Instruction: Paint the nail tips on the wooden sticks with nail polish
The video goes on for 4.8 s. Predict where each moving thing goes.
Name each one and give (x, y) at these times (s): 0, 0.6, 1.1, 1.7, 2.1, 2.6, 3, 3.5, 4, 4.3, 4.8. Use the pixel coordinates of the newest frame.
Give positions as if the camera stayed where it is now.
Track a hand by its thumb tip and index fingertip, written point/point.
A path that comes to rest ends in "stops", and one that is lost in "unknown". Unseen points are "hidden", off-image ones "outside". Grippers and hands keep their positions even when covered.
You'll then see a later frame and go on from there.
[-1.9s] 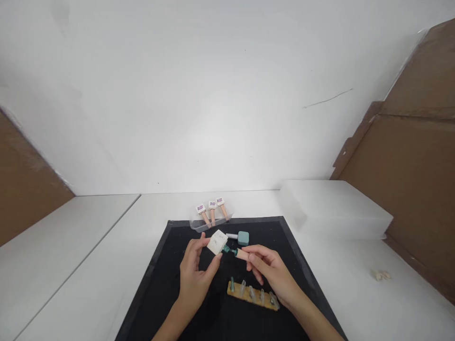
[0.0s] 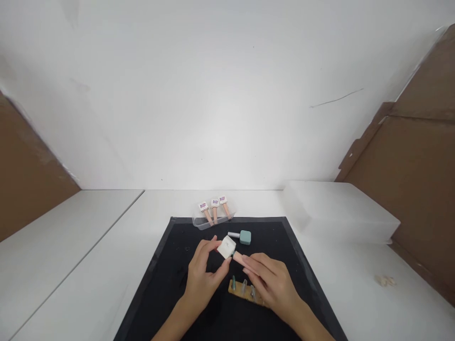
white square nail polish bottle: (227, 247) (225, 249) (223, 245) (216, 240) (224, 243) (231, 243) stops
pink-handled nail polish brush cap: (242, 261) (245, 263) (246, 262) (250, 258) (251, 255) (255, 252) (255, 252) (257, 247) (256, 246) (256, 246) (259, 243)
left hand: (224, 256)/(223, 246) (221, 259)/(219, 248) (220, 256)/(217, 246) (215, 249)/(209, 239) (222, 250)/(221, 241) (227, 248)/(230, 239) (227, 247)/(232, 236) (228, 247)/(235, 234) (227, 248)/(236, 235) (227, 248)/(234, 235) (214, 265)/(233, 248)
right hand: (250, 269)/(238, 258) (246, 261)/(236, 262) (247, 258)/(240, 262) (250, 256)/(244, 256) (251, 257)/(250, 253) (255, 256)/(254, 251) (255, 254)/(253, 250) (257, 249)/(255, 244) (256, 247)/(254, 244) (256, 247)/(254, 243) (259, 244)/(256, 241)

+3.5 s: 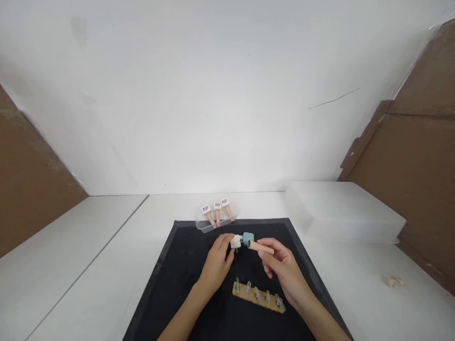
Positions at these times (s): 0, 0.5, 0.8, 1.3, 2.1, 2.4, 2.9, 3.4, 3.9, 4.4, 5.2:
pink-handled nail polish brush cap: (259, 247) (258, 246) (258, 246) (261, 243) (268, 238) (272, 240) (272, 249) (263, 261) (260, 262) (266, 250) (263, 267)
wooden stand with five nail tips: (258, 297) (258, 297) (258, 297) (258, 297) (257, 287) (259, 288) (253, 289) (254, 291) (253, 292) (251, 291) (255, 302)
left hand: (231, 249)/(237, 236) (230, 249)/(238, 236) (230, 250)/(237, 236) (217, 266)/(236, 249) (248, 292)/(244, 277) (258, 287)/(251, 279) (248, 274)/(242, 274) (246, 273)/(243, 274) (247, 273)/(243, 274) (246, 272)/(241, 275) (251, 289)/(247, 284)
right hand: (258, 249)/(257, 244) (258, 247)/(256, 244) (257, 247)/(256, 244) (261, 244)/(258, 241) (269, 238)/(266, 236) (275, 234)/(271, 238) (271, 241)/(272, 249) (259, 257)/(257, 260) (256, 258)/(255, 262) (267, 248)/(263, 251) (259, 264)/(261, 273)

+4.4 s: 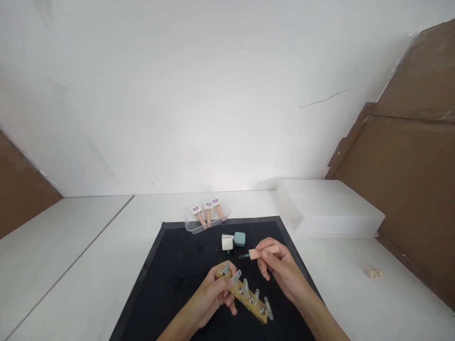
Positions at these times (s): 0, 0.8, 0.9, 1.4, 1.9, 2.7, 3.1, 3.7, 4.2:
pink-handled nail polish brush cap: (260, 252) (257, 270) (257, 270) (262, 266) (261, 268) (261, 271) (258, 277) (262, 272) (265, 264)
wooden stand with five nail tips: (244, 296) (248, 307) stops
left hand: (239, 276)/(234, 279) (244, 293)/(240, 288) stops
right hand: (261, 249)/(257, 253) (253, 267)/(255, 277) (252, 268)/(255, 279) (258, 261)/(259, 270) (253, 265)/(264, 280) (255, 269)/(264, 285) (253, 277)/(256, 283) (259, 272)/(260, 278) (260, 261)/(266, 276)

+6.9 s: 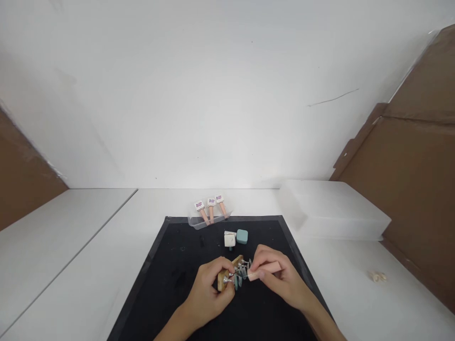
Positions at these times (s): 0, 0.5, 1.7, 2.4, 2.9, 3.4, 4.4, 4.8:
pink-handled nail polish brush cap: (260, 272) (261, 279) (259, 270) (265, 264) (259, 270) (266, 259) (256, 266) (261, 260)
wooden stand with five nail tips: (232, 271) (233, 270) (233, 273) (232, 275) (233, 274) (239, 281) (242, 293) (241, 293)
left hand: (228, 282)/(233, 279) (228, 282)/(233, 279) (228, 286)/(236, 286) (228, 287)/(235, 287) (228, 285)/(235, 283) (237, 282)/(233, 280) (236, 272)/(234, 272) (235, 271)/(233, 273)
right hand: (255, 268)/(250, 275) (254, 275)/(250, 283) (252, 263)/(250, 275) (259, 254)/(257, 268) (252, 263)/(250, 276) (265, 249)/(258, 259) (253, 261)/(247, 264) (258, 254)/(252, 259)

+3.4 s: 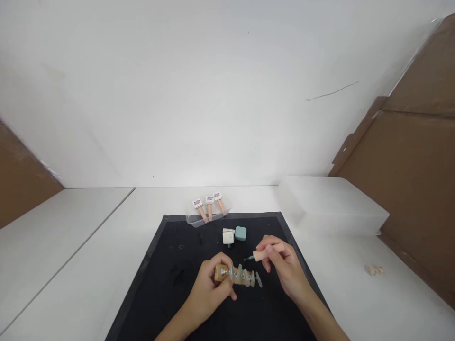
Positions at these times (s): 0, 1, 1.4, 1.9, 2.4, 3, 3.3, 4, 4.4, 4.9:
pink-handled nail polish brush cap: (265, 253) (256, 260) (260, 254) (256, 260) (258, 259) (260, 258) (259, 259) (260, 260) (264, 261) (258, 266)
wooden stand with five nail tips: (237, 277) (241, 288) (240, 288) (243, 289) (243, 289) (242, 290) (242, 290) (242, 292) stops
left hand: (236, 277)/(231, 275) (235, 267)/(233, 267) (233, 266)/(231, 268) (238, 272)/(235, 268) (239, 276)/(236, 272) (238, 279)/(237, 274) stops
right hand: (265, 243)/(257, 253) (252, 255)/(246, 259) (257, 248)/(251, 254) (252, 251)/(249, 262) (253, 248)/(252, 261) (255, 248)/(253, 259) (253, 248)/(253, 261) (254, 248)/(254, 264) (257, 248)/(255, 263) (253, 253)/(251, 267)

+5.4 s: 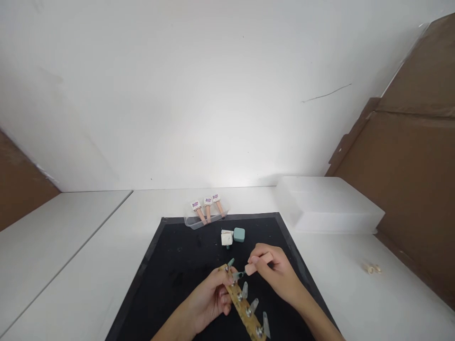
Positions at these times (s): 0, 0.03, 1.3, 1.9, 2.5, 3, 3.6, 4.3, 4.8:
pink-handled nail polish brush cap: (256, 265) (259, 263) (257, 263) (256, 255) (251, 267) (253, 268) (256, 266) (266, 248) (268, 247)
wooden stand with five nail tips: (240, 304) (240, 304) (239, 305) (238, 301) (239, 301) (239, 301) (238, 302) (243, 274) (246, 270)
left hand: (236, 281)/(234, 276) (235, 280)/(234, 276) (233, 279)/(231, 277) (231, 275)/(228, 277) (231, 277)/(228, 276) (232, 276)/(228, 275) (232, 276)/(228, 276) (243, 273)/(239, 271) (241, 284)/(234, 271)
right hand: (251, 254)/(251, 269) (252, 253)/(252, 269) (253, 254)/(252, 268) (257, 253)/(250, 256) (246, 265)/(241, 270) (248, 269)/(243, 273) (252, 265)/(248, 273) (262, 243)/(259, 249) (263, 242)/(260, 248)

